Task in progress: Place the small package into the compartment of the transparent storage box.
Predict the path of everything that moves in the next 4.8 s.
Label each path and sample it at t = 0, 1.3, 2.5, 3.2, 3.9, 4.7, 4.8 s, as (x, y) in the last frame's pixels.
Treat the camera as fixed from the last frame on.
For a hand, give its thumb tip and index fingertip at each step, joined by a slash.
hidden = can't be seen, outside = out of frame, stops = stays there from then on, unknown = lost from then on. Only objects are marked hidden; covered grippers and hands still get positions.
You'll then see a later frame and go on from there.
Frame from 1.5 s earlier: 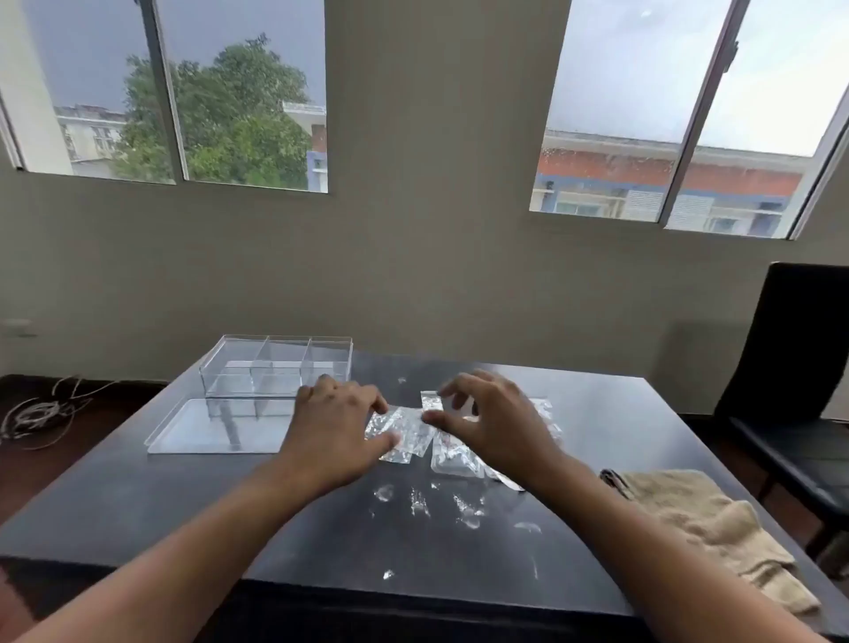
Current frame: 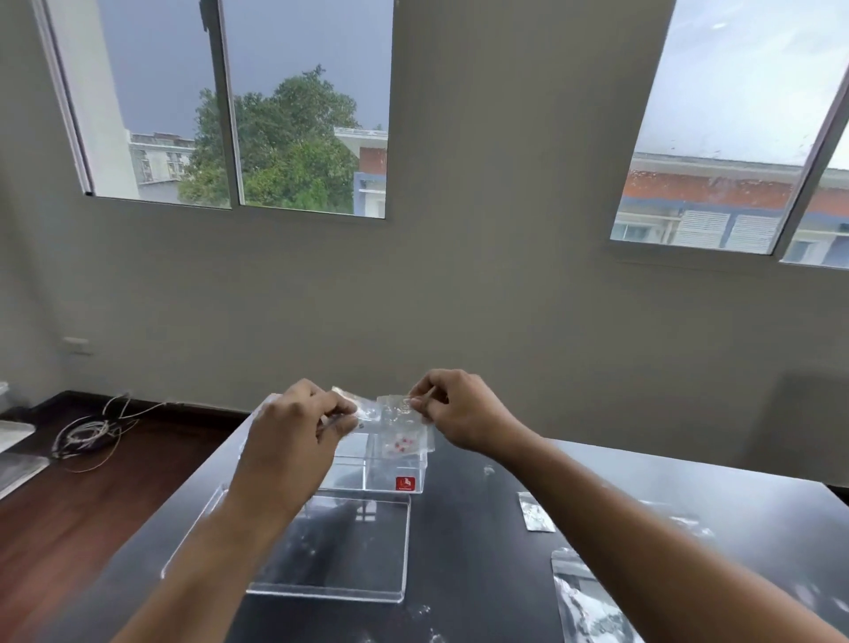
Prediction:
small clear zip bag: (356, 408) (347, 457) hidden (338, 464) stops
small clear zip bag: (401, 431) (384, 450) hidden (393, 464) stops
clear zip bag with red beads: (590, 603) (590, 603) (590, 603) (593, 611) (608, 535) (371, 387) (333, 375)
clear zip bag with white label: hidden (681, 548) (681, 548) (661, 528) (663, 506) (450, 394) (421, 391)
left hand: (355, 424)/(354, 416) (350, 429)/(344, 442) (470, 462)/(447, 467) (615, 582)/(584, 540) (601, 511)/(572, 474) (352, 366)/(351, 359) (314, 354)/(310, 348)
right hand: (417, 399)/(414, 403) (378, 470)/(385, 466) (574, 459)/(557, 448) (672, 571)/(647, 474) (682, 489)/(685, 491) (478, 386)/(457, 368) (451, 382)/(429, 363)

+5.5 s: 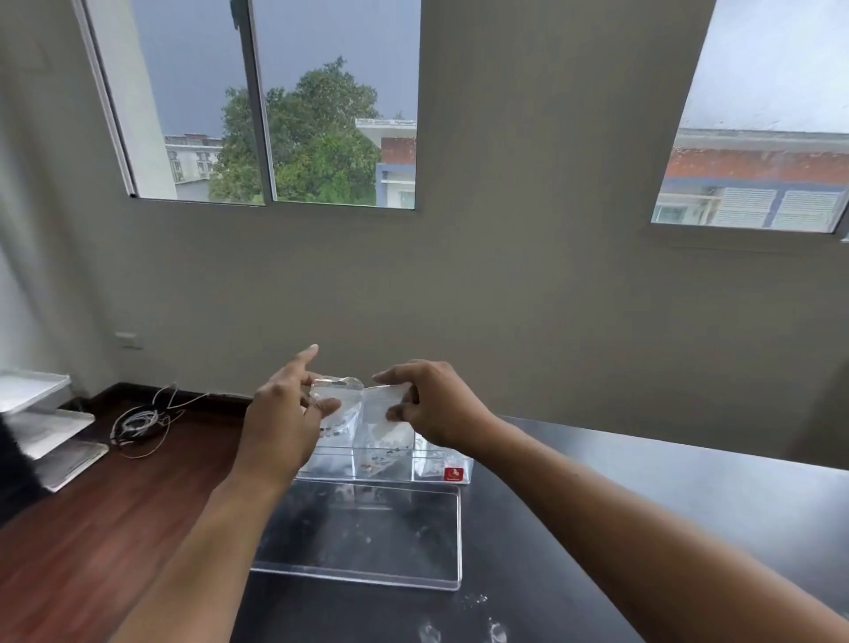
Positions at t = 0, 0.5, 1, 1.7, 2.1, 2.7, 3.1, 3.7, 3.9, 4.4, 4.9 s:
clear zip bag with red beads: (336, 414) (346, 416) (343, 420) hidden hidden hidden (335, 456) stops
clear zip bag with white label: (385, 427) (383, 428) (378, 436) (382, 444) (378, 450) (389, 450) stops
clear zip bag with pale pieces: outside outside outside outside outside outside outside outside (762, 634) (665, 444) (499, 405)
tiny white zip packet: (590, 509) (590, 509) (590, 509) (590, 509) (590, 509) (590, 509) (590, 509) (591, 498) (581, 487) (549, 457) (364, 395)
left hand: (336, 403)/(314, 344) (356, 412)/(351, 418) (355, 419)/(357, 414) (348, 419)/(340, 451) (348, 419)/(355, 429) (363, 407)/(360, 390) (523, 483)/(528, 463) (620, 512)/(587, 487) (615, 507)/(595, 494) (551, 437)/(551, 433) (372, 386)/(362, 380)
right hand: (393, 414)/(380, 380) (375, 467)/(390, 428) (380, 464)/(390, 450) (373, 466)/(376, 449) (394, 451)/(394, 461) (484, 475)/(467, 435) (657, 540)/(627, 483) outside/(769, 570) (740, 624)/(741, 554) (681, 411)/(694, 416) (509, 403)/(517, 386)

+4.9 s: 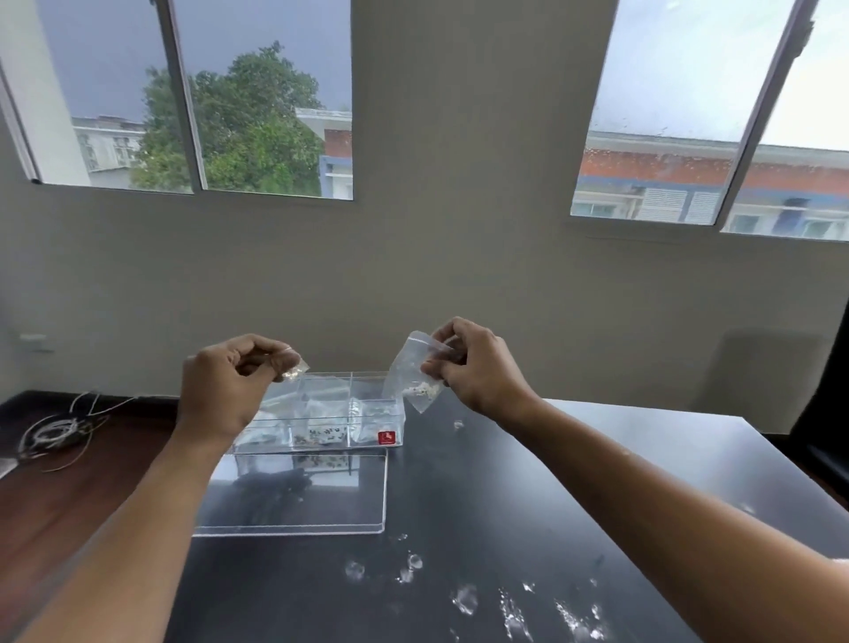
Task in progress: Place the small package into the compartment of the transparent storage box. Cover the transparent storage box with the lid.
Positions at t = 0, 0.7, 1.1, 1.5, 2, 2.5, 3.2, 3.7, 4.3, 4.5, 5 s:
clear zip bag with pale pieces: (418, 370) (373, 388) (376, 408) (374, 407) (371, 412) stops
tiny white zip packet: (293, 367) (279, 396) (280, 402) hidden hidden hidden hidden hidden hidden hidden hidden
transparent box lid: (289, 492) (289, 492) (289, 492) (289, 492) (289, 492) (289, 492) (292, 505) (281, 476) (311, 378) (317, 380) (315, 392)
left hand: (300, 358)/(291, 354) (284, 380)/(293, 368) (284, 379)/(296, 376) (286, 382)/(285, 393) (284, 382)/(282, 408) (283, 382)/(279, 416) (267, 493)/(271, 467) (242, 508)/(226, 475) (269, 341)/(254, 326) (259, 370)/(251, 348) (247, 389)/(251, 370)
right hand: (429, 368)/(435, 353) (390, 357)/(380, 368) (379, 377)/(371, 380) (383, 373)/(367, 378) (376, 375)/(375, 377) (351, 400)/(385, 439) (358, 523)/(366, 526) (372, 437)/(382, 449) (358, 427)/(353, 330) (354, 429)/(356, 344) (344, 436)/(348, 363)

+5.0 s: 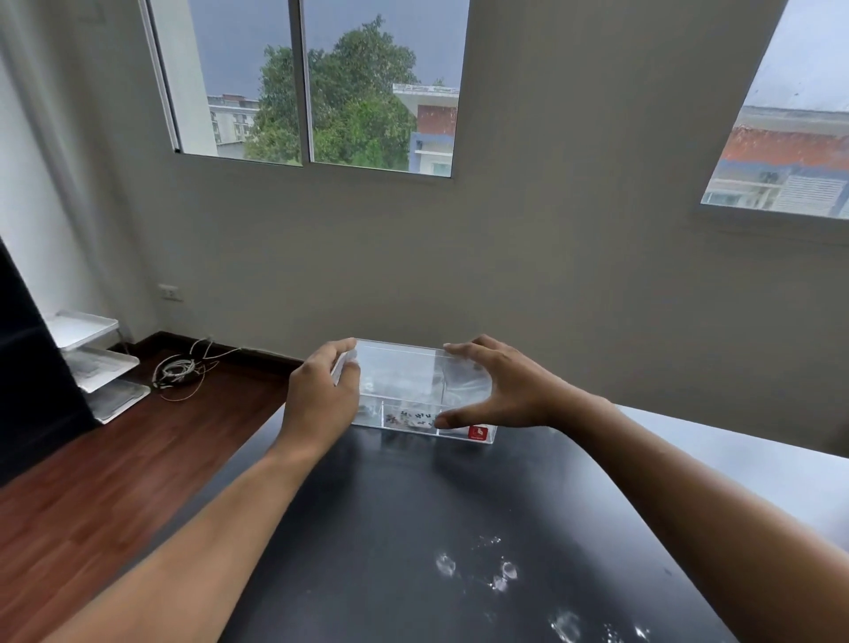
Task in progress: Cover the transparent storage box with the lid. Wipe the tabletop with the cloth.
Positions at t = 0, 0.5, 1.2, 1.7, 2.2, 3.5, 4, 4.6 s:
beige cloth with white tag: outside outside outside outside outside outside outside (722, 576)
left hand: (348, 360)/(352, 342) (353, 347)/(363, 337) (350, 342)/(359, 338) (346, 341)/(357, 325) (542, 427)/(557, 396) outside (753, 606)/(739, 572) (526, 499)/(530, 483)
right hand: (440, 423)/(445, 347) (426, 408)/(439, 343) (423, 398)/(432, 335) (433, 389)/(457, 323) (629, 408)/(633, 349) outside outside/(820, 583) (706, 589)/(671, 516)

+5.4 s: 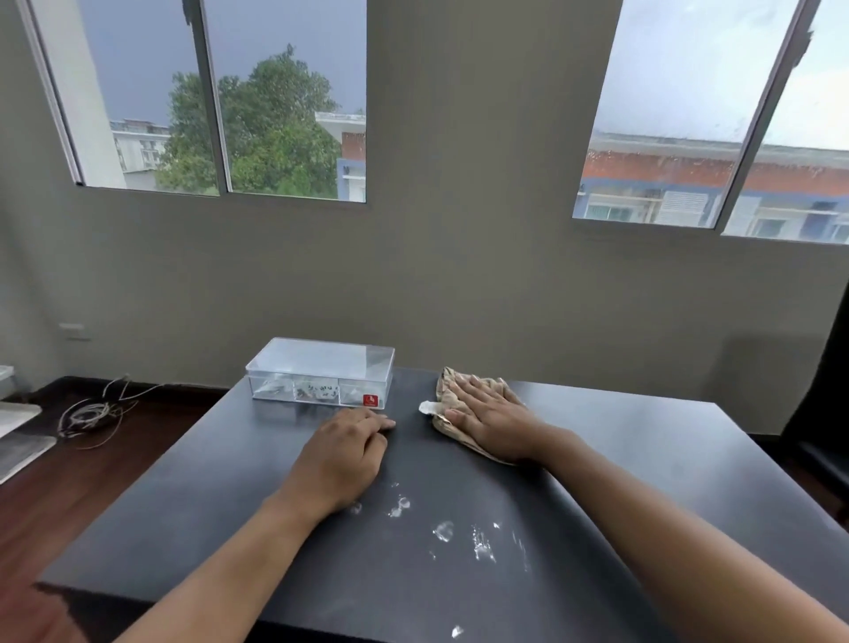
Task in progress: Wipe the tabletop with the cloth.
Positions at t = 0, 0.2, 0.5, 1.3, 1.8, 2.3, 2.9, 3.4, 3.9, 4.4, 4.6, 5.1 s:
beige cloth with white tag: (478, 415) (480, 468) (517, 487) (499, 493) (464, 526) (442, 474) (389, 493) (420, 501) (431, 502) (458, 477) (439, 498) (444, 485)
left hand: (378, 433)/(393, 423) (374, 431)/(392, 419) (364, 448)/(386, 423) (363, 457)/(381, 424) (354, 458)/(355, 427) (340, 454)/(345, 423) (332, 454)/(345, 428) stops
right hand: (450, 412)/(450, 381) (462, 469)/(441, 434) (499, 504)/(482, 457) (484, 518)/(458, 469) (429, 558)/(414, 483) (400, 489)/(406, 432) (340, 508)/(365, 441) (372, 527)/(387, 454) (376, 518)/(407, 448) (418, 485)/(439, 429) (394, 517)/(415, 447) (394, 495)/(418, 438)

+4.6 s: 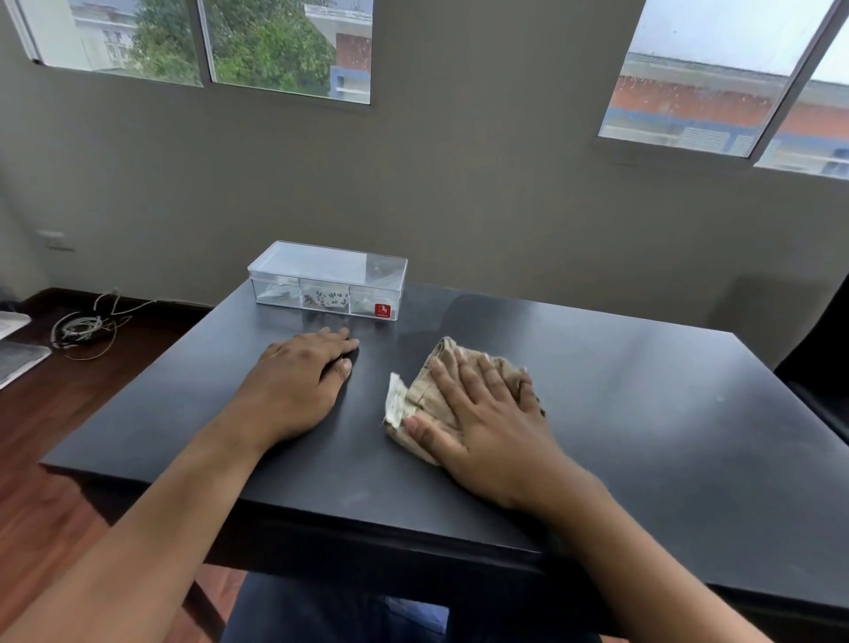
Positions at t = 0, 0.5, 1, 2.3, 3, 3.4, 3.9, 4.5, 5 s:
beige cloth with white tag: (462, 402) (465, 390) (499, 405) (783, 483) (806, 511) (839, 494) (799, 451) (763, 404) (678, 361)
left hand: (345, 358)/(357, 331) (345, 359)/(357, 334) (364, 371)/(378, 340) (599, 411)/(604, 390) (599, 410)/(606, 389) (600, 411)/(605, 389) (601, 410)/(606, 387) (602, 414)/(605, 383) (506, 377)/(511, 349)
right hand: (415, 417)/(435, 353) (413, 397)/(436, 346) (450, 414)/(470, 358) (737, 471)/(754, 424) (772, 519)/(765, 454) (786, 485)/(804, 441) (763, 450)/(783, 409) (723, 399)/(751, 374) (641, 357)/(663, 332)

